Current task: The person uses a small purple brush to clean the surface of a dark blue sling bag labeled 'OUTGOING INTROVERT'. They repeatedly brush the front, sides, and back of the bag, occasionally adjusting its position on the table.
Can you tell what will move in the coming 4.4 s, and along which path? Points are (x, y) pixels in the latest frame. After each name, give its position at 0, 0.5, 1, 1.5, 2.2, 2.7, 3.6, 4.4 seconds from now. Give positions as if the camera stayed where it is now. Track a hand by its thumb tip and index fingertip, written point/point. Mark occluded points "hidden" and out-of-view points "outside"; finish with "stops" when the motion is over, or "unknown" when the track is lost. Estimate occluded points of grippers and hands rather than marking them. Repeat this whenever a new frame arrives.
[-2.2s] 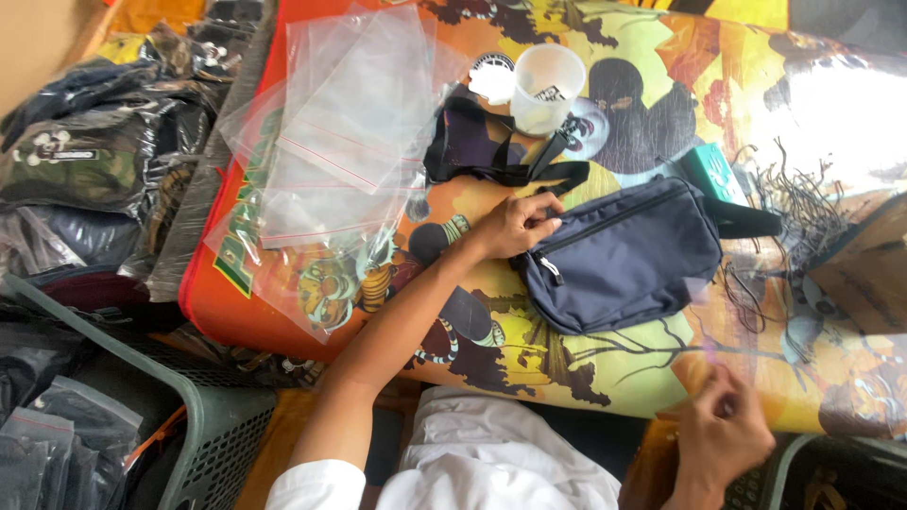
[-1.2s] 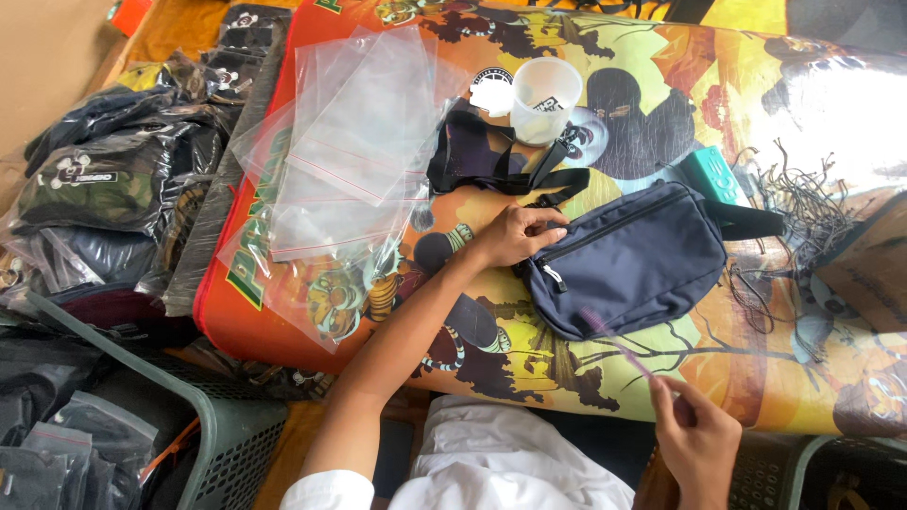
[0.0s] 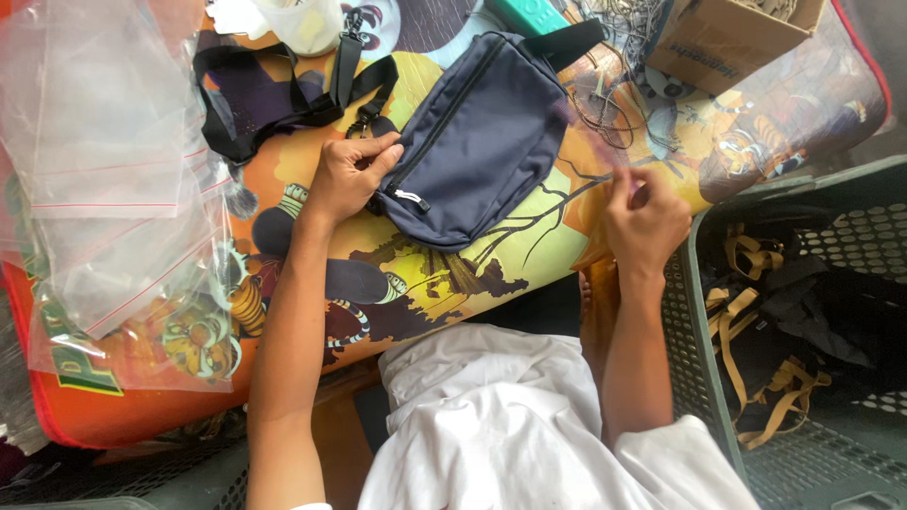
dark blue sling bag: (475, 139) (474, 146) (472, 144) (473, 146) (470, 148) (462, 149) (453, 153) (452, 150)
small purple brush: (595, 139) (560, 72) (555, 175) (524, 220) (532, 192) (516, 194) (480, 151) (562, 153)
left hand: (400, 154)/(402, 135) (402, 154)/(404, 138) (399, 153)/(401, 137) (394, 158)/(397, 141) (396, 158)/(398, 139) (384, 150)/(382, 157) (370, 140)/(376, 152) (384, 149)/(381, 165)
right hand: (618, 170)/(624, 177) (584, 102)/(584, 110) (593, 198)/(589, 215) (562, 240)/(561, 239) (573, 220)/(565, 225) (559, 217)/(560, 219) (522, 169)/(524, 166) (590, 180)/(594, 187)

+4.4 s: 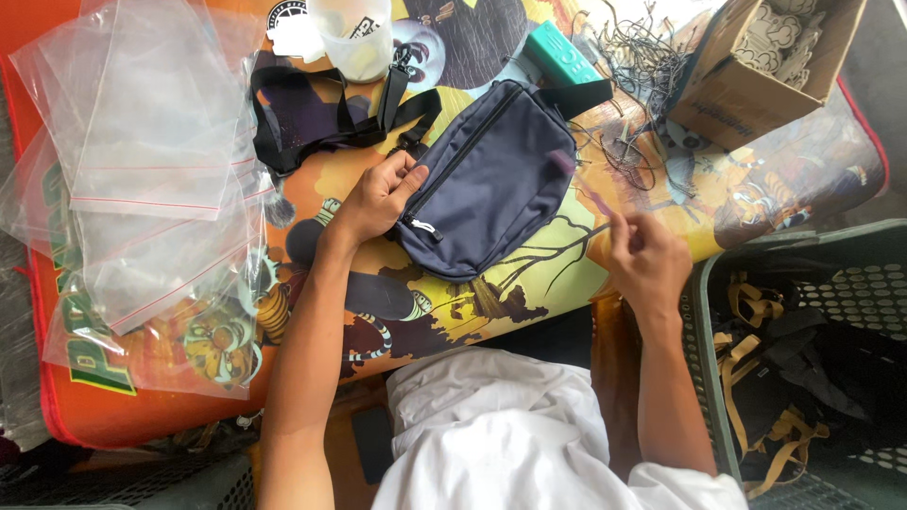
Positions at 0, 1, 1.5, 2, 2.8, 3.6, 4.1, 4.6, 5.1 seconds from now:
small purple brush: (588, 191) (491, 255) (512, 246) (559, 210) (483, 163) (571, 197) (598, 194) (521, 254) (532, 248)
left hand: (422, 174)/(416, 189) (420, 177)/(416, 190) (419, 177)/(414, 189) (420, 176)/(415, 190) (421, 177)/(415, 190) (438, 211)/(418, 187) (493, 259)/(395, 142) (498, 254)/(479, 213) (480, 246)/(444, 200)
right hand: (614, 219)/(616, 225) (535, 278)/(521, 268) (552, 277)/(546, 275) (589, 241)/(578, 228) (514, 191)/(506, 179) (600, 225)/(594, 216) (610, 240)/(591, 231) (554, 294)/(541, 281) (569, 296)/(557, 285)

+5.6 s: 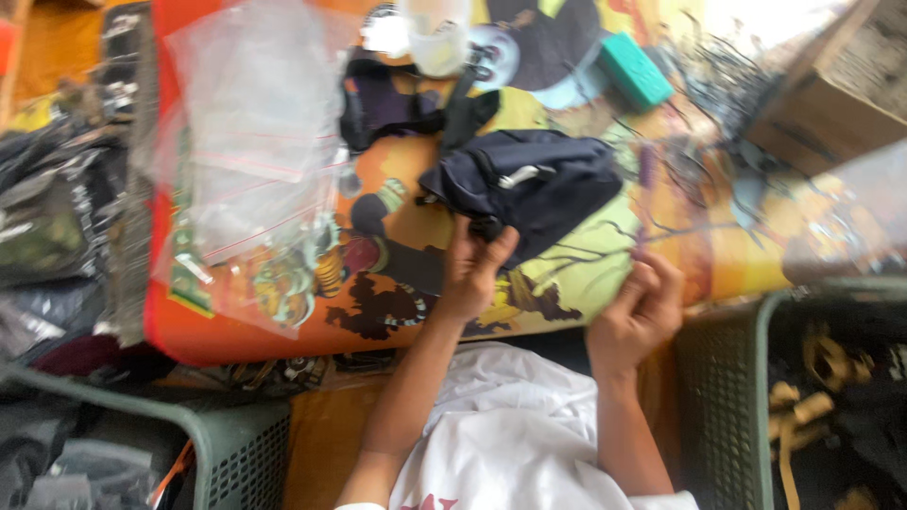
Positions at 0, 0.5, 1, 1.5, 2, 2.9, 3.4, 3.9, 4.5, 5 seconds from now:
dark blue sling bag: (522, 187) (518, 192) (520, 197) (513, 182) (507, 193) (569, 231) (527, 253) stops
small purple brush: (642, 205) (590, 237) (628, 216) (578, 253) (643, 218) (716, 265) (557, 217) (570, 208) (583, 255) (597, 251)
left hand: (510, 234)/(488, 188) (519, 232)/(507, 180) (524, 232)/(511, 187) (505, 222)/(477, 170) (492, 231)/(463, 164) (515, 226)/(502, 210) (505, 209)/(498, 199) (491, 210)/(494, 191) stops
right hand: (648, 261)/(638, 251) (612, 286)/(611, 278) (648, 272)/(640, 259) (615, 289)/(605, 276) (665, 269)/(646, 258) (662, 231)/(655, 250) (583, 242)/(593, 280) (602, 250)/(595, 238) (621, 281)/(613, 266) (633, 278)/(630, 271)

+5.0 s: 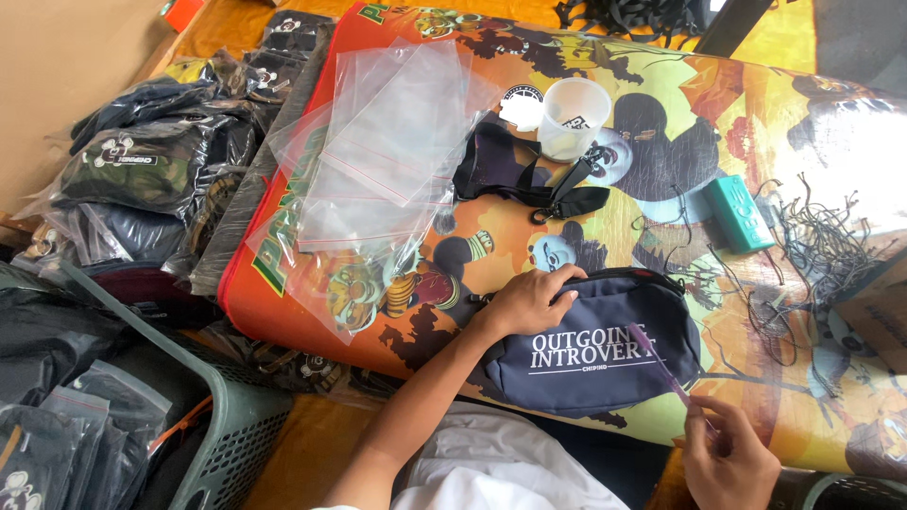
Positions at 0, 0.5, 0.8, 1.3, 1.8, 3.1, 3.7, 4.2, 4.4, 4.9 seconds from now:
dark blue sling bag: (591, 341) (591, 341) (592, 341) (591, 347) (596, 341) (609, 326) (607, 334) stops
small purple brush: (663, 368) (629, 403) (683, 374) (615, 374) (656, 351) (626, 330) (609, 340) (612, 334) (663, 317) (680, 315)
left hand: (572, 294)/(580, 278) (570, 293)/(579, 278) (571, 293)/(578, 278) (576, 299)/(581, 286) (570, 290)/(585, 277) (538, 310)/(553, 277) (546, 324)/(541, 294) (550, 319)/(542, 291) (556, 309)/(543, 292) (555, 298)/(544, 295)
right hand: (695, 409)/(693, 401) (665, 431)/(650, 425) (716, 420)/(713, 410) (648, 413)/(647, 401) (678, 386)/(685, 381) (649, 362)/(664, 378) (634, 370)/(657, 389) (638, 364)/(654, 387) (684, 355)/(697, 384) (702, 357)/(713, 388)

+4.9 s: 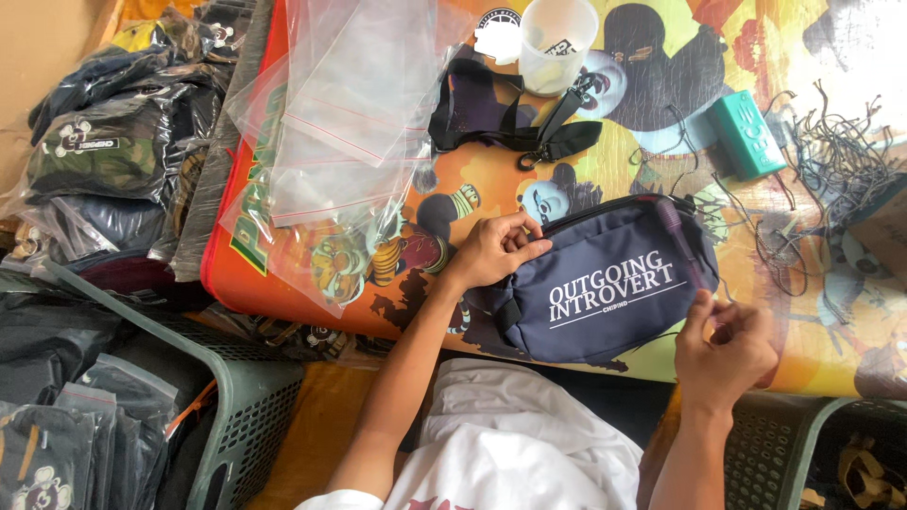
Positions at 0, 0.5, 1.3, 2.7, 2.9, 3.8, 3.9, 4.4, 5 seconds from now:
dark blue sling bag: (608, 279) (608, 281) (608, 281) (607, 280) (607, 280) (600, 278) (606, 280) (600, 276) (569, 240)
small purple brush: (685, 251) (678, 253) (646, 261) (679, 288) (656, 296) (688, 272) (650, 301) (747, 273) (675, 267)
left hand: (548, 247)/(537, 244) (547, 246)/(536, 244) (547, 246)/(536, 244) (546, 246)/(535, 244) (546, 247)/(535, 243) (542, 246)/(537, 237) (544, 246)/(538, 239) (546, 266)/(542, 233) (568, 256)/(554, 205)
right hand: (709, 292)/(721, 323) (705, 288)/(721, 317) (671, 293)/(687, 316) (710, 322)/(717, 359) (687, 329)/(701, 359) (714, 312)/(725, 343) (671, 323)/(686, 347) (764, 318)/(782, 328) (701, 317)/(714, 320)

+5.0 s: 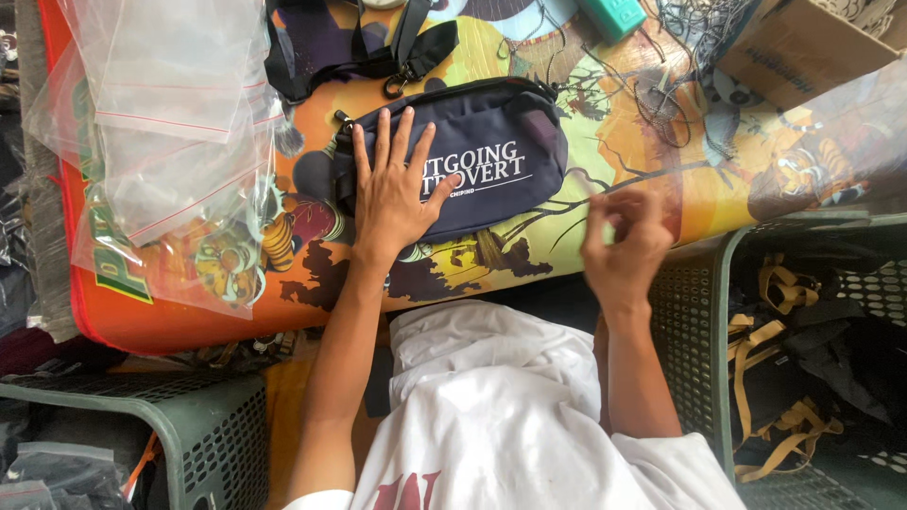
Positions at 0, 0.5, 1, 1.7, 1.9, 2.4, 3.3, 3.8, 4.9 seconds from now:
small purple brush: (564, 156) (529, 213) (531, 218) (463, 164) (468, 159) (466, 159) (456, 180) stops
left hand: (460, 177)/(431, 127) (416, 164)/(411, 140) (413, 168)/(413, 151) (415, 171)/(412, 143) (416, 168)/(410, 142) (415, 163)/(408, 139) (415, 165)/(409, 140) (414, 169)/(410, 140) (416, 173)/(412, 141)
right hand: (599, 198)/(610, 197) (555, 225)/(570, 227) (568, 238)/(601, 252) (503, 202)/(515, 206) (502, 195)/(512, 202) (503, 194)/(513, 206) (503, 205)/(513, 210) stops

